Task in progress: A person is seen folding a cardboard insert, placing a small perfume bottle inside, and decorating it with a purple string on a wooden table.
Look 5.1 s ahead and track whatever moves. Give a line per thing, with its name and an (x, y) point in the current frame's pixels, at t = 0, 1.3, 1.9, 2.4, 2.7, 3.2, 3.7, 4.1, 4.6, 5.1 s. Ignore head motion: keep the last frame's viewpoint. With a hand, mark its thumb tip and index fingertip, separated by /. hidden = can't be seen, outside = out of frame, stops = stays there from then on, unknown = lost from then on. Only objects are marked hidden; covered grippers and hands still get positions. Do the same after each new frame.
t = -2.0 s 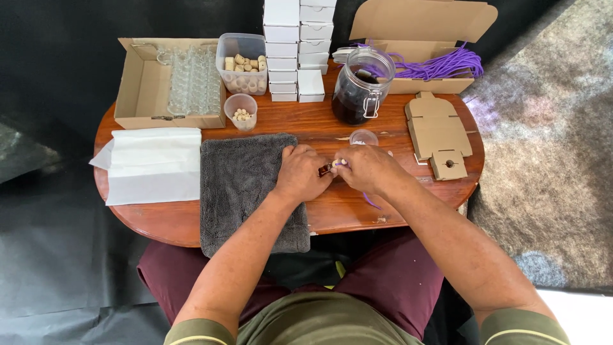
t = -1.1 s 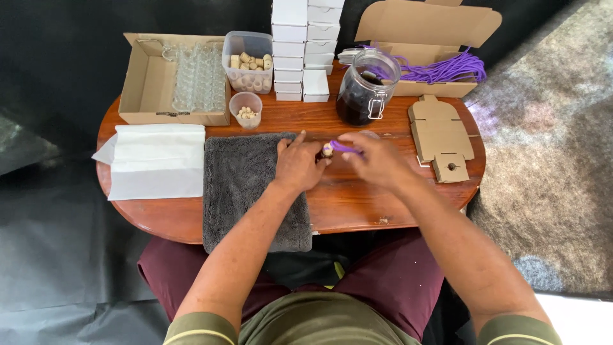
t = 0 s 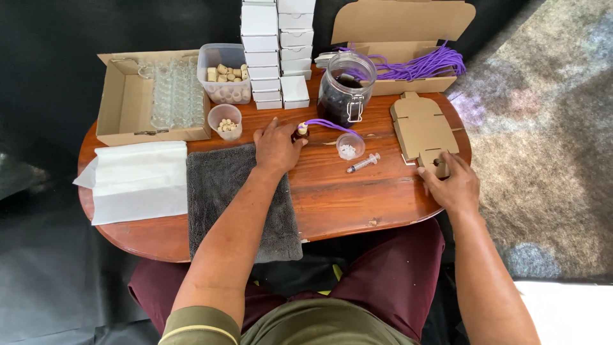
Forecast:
foldable brown and white cardboard box: (425, 134) (325, 188) (316, 172) (332, 206) (327, 193) (326, 196) (326, 203) (326, 208) (328, 212) (326, 217)
left hand: (303, 140)/(296, 125) (309, 185)/(311, 170) (304, 189)/(294, 180) (317, 194)/(313, 167) (312, 181)/(309, 162) (311, 184)/(307, 157) (310, 180)/(316, 174) (303, 178)/(321, 177) (319, 187)/(333, 185) (310, 186)/(318, 171)
right hand: (421, 171)/(444, 152) (337, 252)/(351, 218) (357, 207)/(358, 187) (366, 177)/(363, 159) (345, 184)/(351, 167) (348, 184)/(352, 164) (340, 183)/(337, 177) (353, 180)/(340, 172) (347, 183)/(339, 180) (346, 184)/(342, 172)

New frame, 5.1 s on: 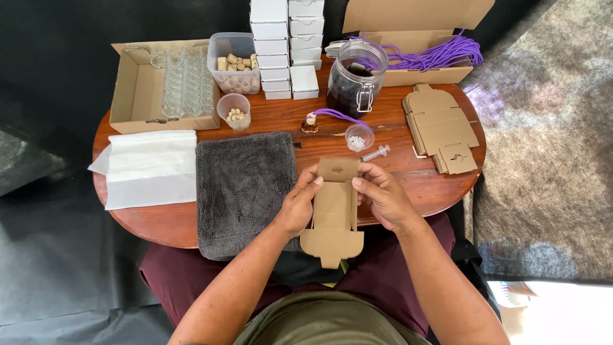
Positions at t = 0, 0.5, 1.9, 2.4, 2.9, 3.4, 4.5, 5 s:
foldable brown and white cardboard box: (333, 213) (335, 218) (334, 215) (335, 216) (331, 211) (350, 207) (324, 172) (326, 174)
left hand: (318, 181)/(327, 166) (319, 178)/(333, 178) (325, 185)/(334, 173) (321, 182)/(331, 169) (318, 178)/(328, 166) (328, 192)/(335, 160) (313, 188)/(306, 165) (315, 187)/(311, 160)
right hand: (355, 180)/(351, 168) (361, 176)/(353, 182) (350, 189)/(356, 169) (351, 182)/(352, 166) (341, 187)/(345, 164) (344, 184)/(329, 173) (337, 184)/(346, 163) (342, 186)/(346, 162)

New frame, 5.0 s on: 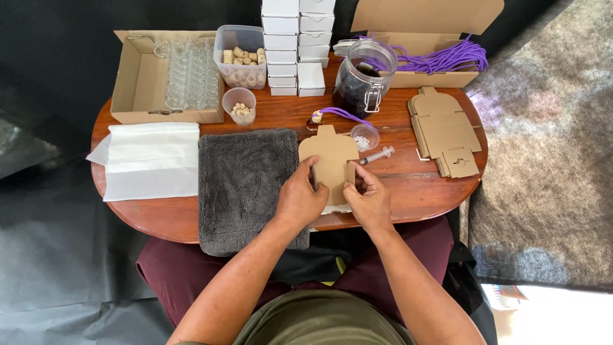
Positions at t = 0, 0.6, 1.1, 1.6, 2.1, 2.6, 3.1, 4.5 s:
foldable brown and white cardboard box: (331, 172) (334, 169) (335, 170) (336, 171) (337, 179) (333, 181) (333, 187) (360, 185)
left hand: (320, 185)/(317, 157) (320, 184)/(325, 173) (338, 183)/(324, 183) (328, 173)/(301, 151) (323, 167)/(316, 166) (318, 160)/(308, 157) (330, 164)/(324, 149) (336, 221)/(332, 188)
right hand: (347, 185)/(352, 162) (345, 188)/(342, 175) (341, 185)/(340, 177) (357, 166)/(374, 160) (347, 164)/(359, 147) (360, 158)/(353, 143) (343, 165)/(347, 154) (392, 174)/(400, 165)

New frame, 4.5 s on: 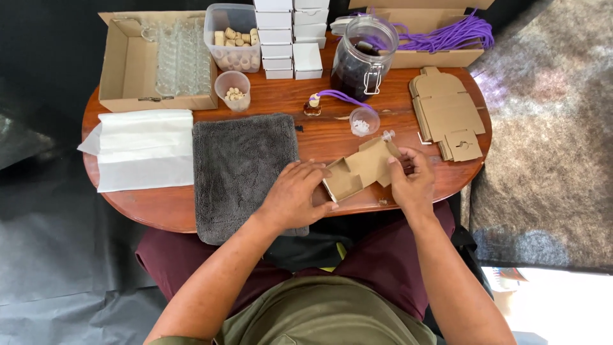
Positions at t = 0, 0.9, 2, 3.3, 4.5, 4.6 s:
foldable brown and white cardboard box: (359, 171) (365, 178) (366, 181) (362, 181) (354, 186) (351, 192)
left hand: (335, 208)/(330, 174) (319, 177)/(318, 175) (321, 178)/(319, 173) (320, 179)/(318, 173) (326, 191)/(324, 164) (328, 192)/(324, 164)
right hand: (392, 159)/(401, 149) (331, 179)/(330, 175) (330, 178)/(330, 177) (326, 176)/(324, 169) (332, 174)/(326, 165) (334, 172)/(328, 164)

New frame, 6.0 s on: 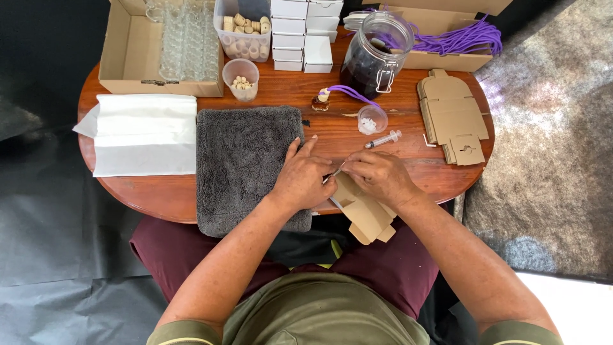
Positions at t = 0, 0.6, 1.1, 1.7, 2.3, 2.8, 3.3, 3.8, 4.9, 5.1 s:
foldable brown and white cardboard box: (361, 206) (361, 207) (365, 208) (364, 208) (360, 200) (372, 187) (371, 171) stops
left hand: (331, 181)/(335, 168) (332, 181)/(335, 171) (331, 181)/(335, 175) (330, 181)/(334, 176) (335, 178)/(335, 174) (337, 181)/(332, 178) stops
right hand: (347, 169)/(344, 170) (348, 166)/(346, 171) (344, 177)/(340, 171) stops

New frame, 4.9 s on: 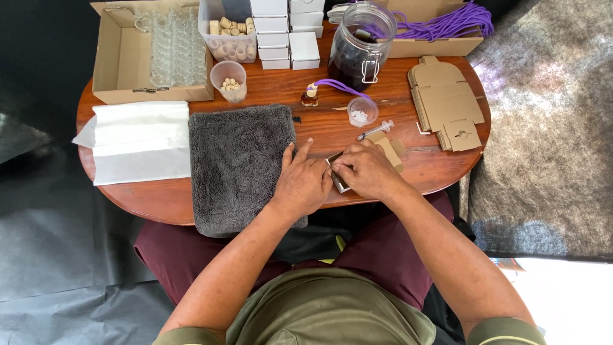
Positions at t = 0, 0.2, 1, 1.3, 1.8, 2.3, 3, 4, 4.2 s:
left hand: (329, 175)/(323, 172) (329, 174)/(323, 172) (328, 175)/(323, 175) (326, 176)/(324, 174) (326, 173)/(323, 172) (326, 175)/(323, 172) (325, 173)/(323, 170) (329, 176)/(329, 159) (329, 177)/(330, 159)

